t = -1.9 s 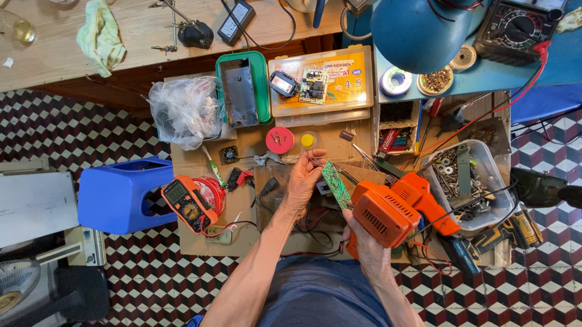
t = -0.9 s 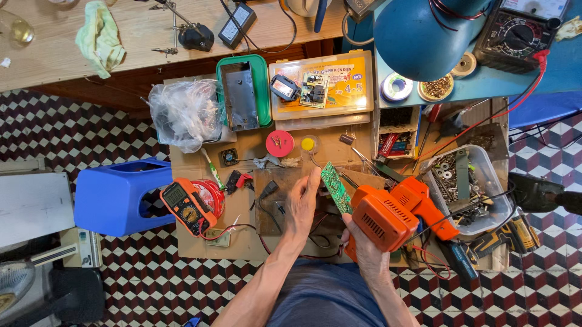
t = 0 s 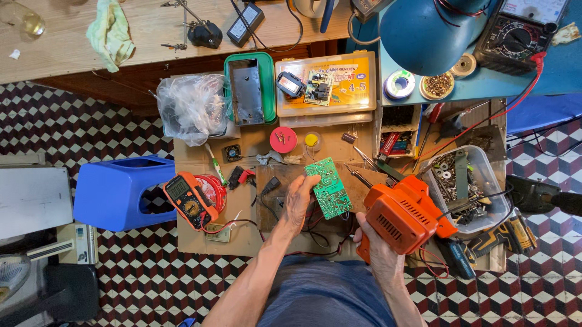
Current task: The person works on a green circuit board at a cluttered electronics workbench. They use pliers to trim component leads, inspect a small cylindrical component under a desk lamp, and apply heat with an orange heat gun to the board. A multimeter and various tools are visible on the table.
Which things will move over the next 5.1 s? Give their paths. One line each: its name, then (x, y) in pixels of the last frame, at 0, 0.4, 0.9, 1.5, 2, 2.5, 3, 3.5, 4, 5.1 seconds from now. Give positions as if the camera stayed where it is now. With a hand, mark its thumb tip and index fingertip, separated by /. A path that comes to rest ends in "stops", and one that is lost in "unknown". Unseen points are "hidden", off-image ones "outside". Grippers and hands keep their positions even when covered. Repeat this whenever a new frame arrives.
green circuit board: (328, 188) (329, 189) (326, 186) (337, 190) (337, 190) (337, 190) (337, 190) (337, 190) (318, 197) (353, 190)
orange soldering gun: (397, 219) (444, 241) (469, 261) (452, 273) (461, 284) (461, 252) (487, 179) (472, 172) stops
thin white wire: hidden hidden hidden hidden hidden hidden hidden (403, 253) (363, 198) (379, 192)
left hand: (314, 178)/(322, 179) (317, 179)/(326, 179) (319, 179)/(311, 169) (381, 240)/(378, 233) (375, 189)/(373, 187) (382, 194)/(380, 196) (385, 215)/(377, 215) (382, 286)/(387, 270) (312, 202)/(300, 193) (349, 222)/(356, 203)
right hand: (361, 219)/(365, 217) (402, 229)/(407, 225) (429, 248)/(435, 242) (427, 258)/(427, 254) (431, 267)/(428, 263) (452, 259)/(492, 253) (494, 202)/(528, 184) (435, 249)/(420, 244) (359, 219)/(354, 210) (384, 199)/(385, 191)

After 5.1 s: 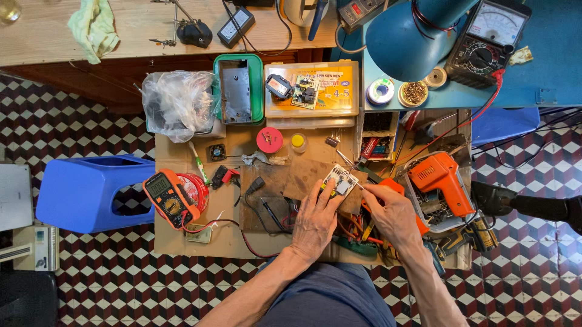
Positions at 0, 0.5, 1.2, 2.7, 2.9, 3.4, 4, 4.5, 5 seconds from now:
green circuit board: (337, 184) (337, 185) (331, 187) (331, 189) (332, 189) (340, 192) (340, 197) (327, 194) (320, 187)
thin white wire: (361, 187) (360, 181) (338, 161) hidden hidden (332, 164) (312, 186) (310, 217) (322, 216)
left hand: (332, 215)/(340, 196) (330, 216)/(338, 197) (330, 181)/(323, 168) (314, 156)/(321, 158) (314, 158)/(321, 159) (322, 163)/(327, 161) (301, 193)/(311, 183) (301, 222)/(308, 220) (315, 221)/(313, 197)
right hand: (366, 193)/(366, 186) (366, 186)/(366, 182) (349, 168)/(349, 167) (339, 195)/(347, 180) (339, 195)/(346, 178) (348, 199)/(352, 179) (348, 213)/(357, 179) (342, 212)/(338, 201) (343, 213)/(342, 197)

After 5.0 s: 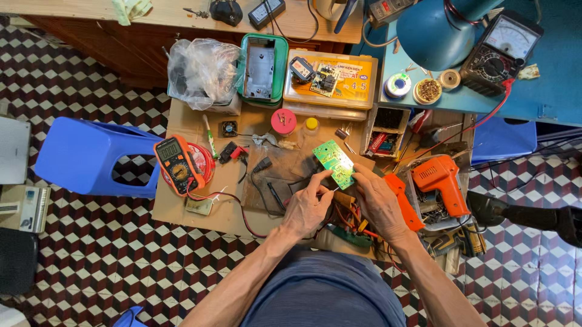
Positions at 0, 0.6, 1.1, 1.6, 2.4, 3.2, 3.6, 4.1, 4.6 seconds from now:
orange soldering gun: (437, 176) (437, 176) (437, 176) (437, 176) (435, 172) (445, 170) (429, 200) (413, 209) (408, 206)
thin white wire: (335, 190) (344, 193) (342, 193) (341, 191) (342, 194) (345, 191) stops
left hand: (328, 193)/(328, 172) (339, 200)/(334, 177) (339, 199)/(333, 191) (339, 198)/(331, 192) (342, 201)/(329, 175) (345, 200)/(319, 173) (346, 196)/(319, 171) stops
right hand: (354, 191)/(356, 174) (360, 188)/(360, 171) (360, 186)/(359, 174) (360, 184)/(357, 169) (445, 189)/(462, 175) (446, 198)/(468, 182) (418, 218)/(422, 208) (405, 230)/(392, 222) (393, 230)/(393, 216)

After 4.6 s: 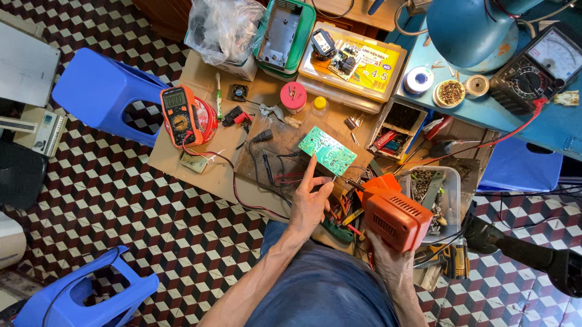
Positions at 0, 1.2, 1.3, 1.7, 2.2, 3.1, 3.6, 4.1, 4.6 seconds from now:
green circuit board: (327, 151) (326, 151) (326, 150) (326, 149) (327, 149) (326, 150) (324, 149) (327, 150) (340, 163)
orange soldering gun: (396, 218) (393, 217) (394, 217) (394, 215) (395, 215) (393, 217) (393, 213) (400, 208) (408, 195)
thin white wire: (334, 179) (332, 179) (333, 178) (331, 177) (332, 177) (333, 177) (330, 178) (329, 174) (322, 164)
left hand: (332, 186)/(311, 156) (329, 184)/(310, 155) (329, 184)/(310, 154) (327, 182)/(309, 153) (328, 182)/(310, 152) (328, 183)/(310, 155) (326, 183)/(316, 169) (323, 180)/(315, 159) (321, 171)/(326, 161)
right hand: (371, 235)/(373, 221) (367, 230)/(376, 213) (368, 231)/(377, 215) (369, 234)/(368, 222) (367, 229)/(378, 214) (366, 228)/(380, 210) (364, 226)/(372, 214) (369, 220)/(371, 217) (375, 210)/(376, 208)

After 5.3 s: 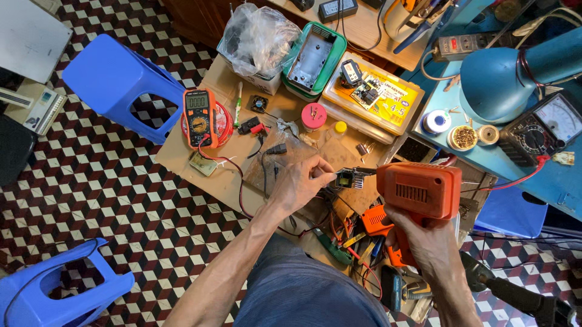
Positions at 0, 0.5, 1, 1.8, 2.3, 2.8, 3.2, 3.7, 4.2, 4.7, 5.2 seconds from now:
orange soldering gun: (418, 193) (418, 186) (422, 190) (424, 197) (428, 209) (413, 209) (400, 195) (400, 222) (390, 248) (382, 208) (381, 184)
thin white wire: (336, 173) (333, 175) hidden hidden hidden hidden hidden (324, 153) (333, 161) stops
left hand: (331, 178)/(326, 173) (329, 177)/(324, 172) (331, 174)/(329, 170) (335, 169)/(339, 166) (329, 162)/(333, 163) (325, 169)/(326, 171) (324, 167)/(326, 175) (318, 157)/(316, 153) (327, 160)/(326, 158) (330, 161)/(329, 157) (332, 164)/(328, 164)
right hand: (389, 212)/(393, 202) (394, 207)/(395, 202) (395, 209)/(397, 204) (391, 210)/(396, 203) (393, 214)/(401, 204) (381, 212)/(386, 202) (369, 197)/(377, 187) (369, 227)/(376, 220) (358, 237)/(364, 234) (342, 212)/(358, 195) (347, 181)/(380, 177)

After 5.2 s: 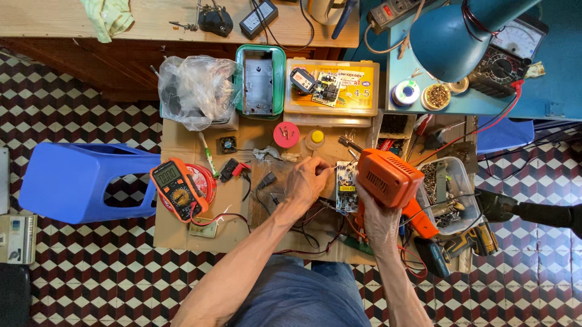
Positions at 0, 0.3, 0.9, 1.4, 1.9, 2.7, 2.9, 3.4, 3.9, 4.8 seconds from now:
green circuit board: (347, 187) (347, 187) (347, 187) (348, 187) (348, 187) (343, 182) (340, 187) (336, 189) (330, 185) (335, 186)
orange soldering gun: (388, 178) (389, 178) (389, 177) (394, 178) (395, 180) (471, 260) (466, 246) (417, 208) (413, 204) (421, 198)
thin white wire: (332, 168) (332, 167) (333, 168) hidden hidden hidden hidden hidden (337, 210) hidden
left hand: (330, 171)/(326, 171) (331, 170)/(326, 170) (323, 180)/(332, 166) (333, 169)/(336, 170) (336, 169)/(336, 172) (346, 191)/(347, 192) (353, 202)/(349, 200) (346, 212)/(346, 198) (339, 210)/(328, 206) (347, 209)/(340, 184)
right hand: (357, 189)/(384, 170) (357, 189)/(383, 170) (358, 188)/(379, 172) (363, 187)/(383, 171) (363, 192)/(361, 179) (430, 248)/(435, 238) (426, 246)/(427, 235) (396, 228)/(396, 214) (394, 224)/(393, 219) (399, 215)/(397, 207)

